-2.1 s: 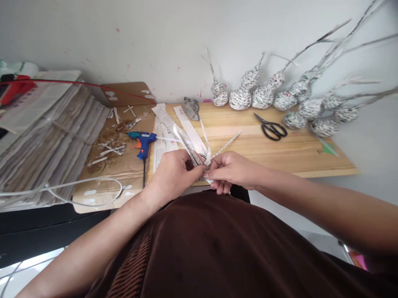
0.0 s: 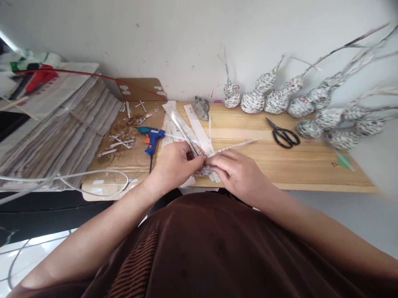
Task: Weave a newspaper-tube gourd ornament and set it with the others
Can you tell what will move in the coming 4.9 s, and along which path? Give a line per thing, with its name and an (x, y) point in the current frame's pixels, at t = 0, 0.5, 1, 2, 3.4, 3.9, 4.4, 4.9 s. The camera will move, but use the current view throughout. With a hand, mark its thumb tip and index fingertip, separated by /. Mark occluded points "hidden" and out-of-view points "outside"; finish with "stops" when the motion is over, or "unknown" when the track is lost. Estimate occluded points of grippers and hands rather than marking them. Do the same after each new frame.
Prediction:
unfinished woven newspaper-tube gourd: (205, 167) (204, 167) (201, 165) (199, 160) (195, 154) (198, 152) stops
left hand: (204, 157)/(200, 163) (204, 157)/(199, 164) (204, 155)/(200, 160) (200, 151)/(197, 155) (194, 142)/(191, 146) (193, 147)/(198, 145) (200, 148)/(201, 148) (196, 148)/(200, 147)
right hand: (213, 166)/(206, 168) (214, 168)/(207, 170) (213, 171)/(203, 169) (208, 167)/(200, 165) (210, 148)/(200, 148) (205, 148)/(199, 148) (203, 139)/(208, 135) (202, 142)/(201, 142)

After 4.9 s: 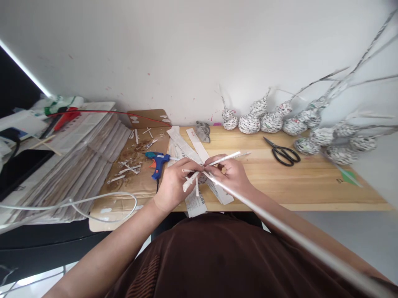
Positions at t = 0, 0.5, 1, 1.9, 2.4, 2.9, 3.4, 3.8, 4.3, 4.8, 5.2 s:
left hand: (200, 173)/(204, 173) (202, 173)/(206, 173) (204, 170)/(203, 165) (203, 164)/(201, 163) (203, 166)/(197, 164) (201, 173)/(197, 164) (204, 173)/(197, 167) (205, 169)/(196, 168) (202, 167)/(194, 170) (202, 165)/(201, 167) (200, 163)/(197, 166)
right hand: (206, 167)/(204, 167) (204, 163)/(201, 167) (210, 163)/(204, 163) (213, 170)/(211, 175) (203, 167)/(201, 166) (203, 166)/(204, 167) (205, 175)/(201, 166) (202, 175)/(201, 172) (204, 173)/(202, 171) (202, 176)/(200, 174) (203, 174)/(202, 171)

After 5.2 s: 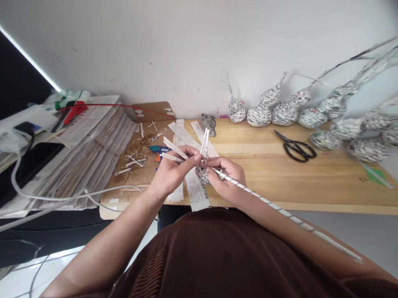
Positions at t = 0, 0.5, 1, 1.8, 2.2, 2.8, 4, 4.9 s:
left hand: (204, 157)/(201, 160) (196, 168)/(197, 168) (188, 172)/(195, 172) (201, 173)/(202, 171) (197, 171)/(198, 173) (198, 171)/(199, 176) (200, 167)/(200, 165) (198, 171)/(201, 168)

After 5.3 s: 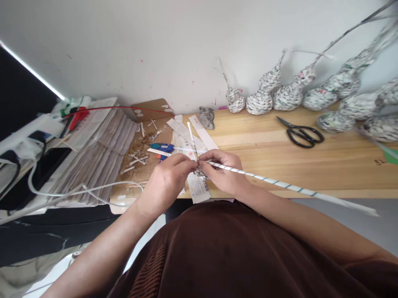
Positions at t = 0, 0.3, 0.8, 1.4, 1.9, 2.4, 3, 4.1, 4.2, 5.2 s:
left hand: (194, 167)/(198, 166) (194, 162)/(197, 163) (193, 160)/(197, 163) (197, 170)/(200, 163) (195, 167)/(199, 164) (195, 167)/(192, 167) (201, 167)/(198, 157) (205, 165)/(203, 159) (205, 166)/(203, 163) (202, 171)/(203, 168)
right hand: (201, 163)/(200, 162) (202, 162)/(201, 161) (201, 162)/(200, 161) (202, 160)/(201, 160) (202, 161)/(202, 161) (202, 161)/(202, 162) (204, 162)/(202, 162) (208, 162)/(209, 163) (209, 165)/(210, 165) (212, 170)/(218, 174)

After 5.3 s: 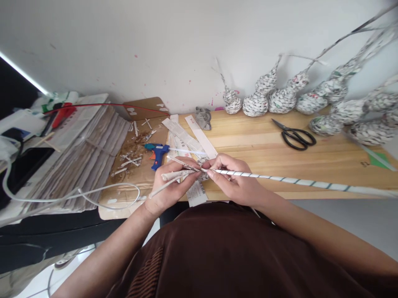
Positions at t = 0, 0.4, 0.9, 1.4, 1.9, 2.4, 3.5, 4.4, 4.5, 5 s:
unfinished woven newspaper-tube gourd: (203, 171) (201, 173) (203, 173) (203, 169) (204, 169) (210, 170) (213, 164) (212, 164) (212, 163) (207, 165)
left hand: (200, 174)/(201, 169) (199, 172)/(202, 169) (200, 171)/(202, 170) (197, 178)/(200, 178) (198, 174)/(199, 174) (206, 171)/(209, 171) (211, 163)/(213, 163) (210, 160)/(207, 160) (209, 159)/(208, 161) (205, 159)/(207, 160)
right hand: (210, 173)/(216, 177) (208, 173)/(215, 178) (211, 173)/(209, 172) (212, 172)/(209, 176) (212, 173)/(212, 178) (214, 167)/(217, 175) (219, 161)/(215, 156) (215, 158)/(218, 147) (214, 156)/(218, 144) (207, 156)/(211, 156)

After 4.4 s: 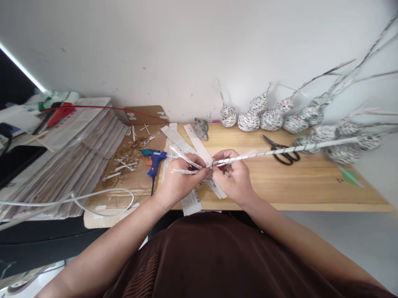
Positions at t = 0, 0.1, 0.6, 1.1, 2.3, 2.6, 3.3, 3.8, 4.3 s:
unfinished woven newspaper-tube gourd: (209, 173) (209, 172) (204, 174) (202, 173) (202, 172) (200, 171) (197, 171) (195, 167) (199, 153)
left hand: (207, 169)/(205, 170) (206, 169)/(206, 170) (203, 168)/(205, 169) (200, 166)/(206, 169) (203, 162)/(200, 165) (197, 158)/(195, 163) (197, 167)/(199, 162) (197, 161)/(193, 161) (197, 146)/(194, 149)
right hand: (213, 168)/(216, 158) (212, 166)/(216, 155) (205, 165)/(208, 166) (209, 167)/(206, 167) (206, 168)/(207, 170) (207, 171)/(206, 175) (203, 167)/(203, 170) (202, 168)/(200, 172) (202, 154)/(202, 147)

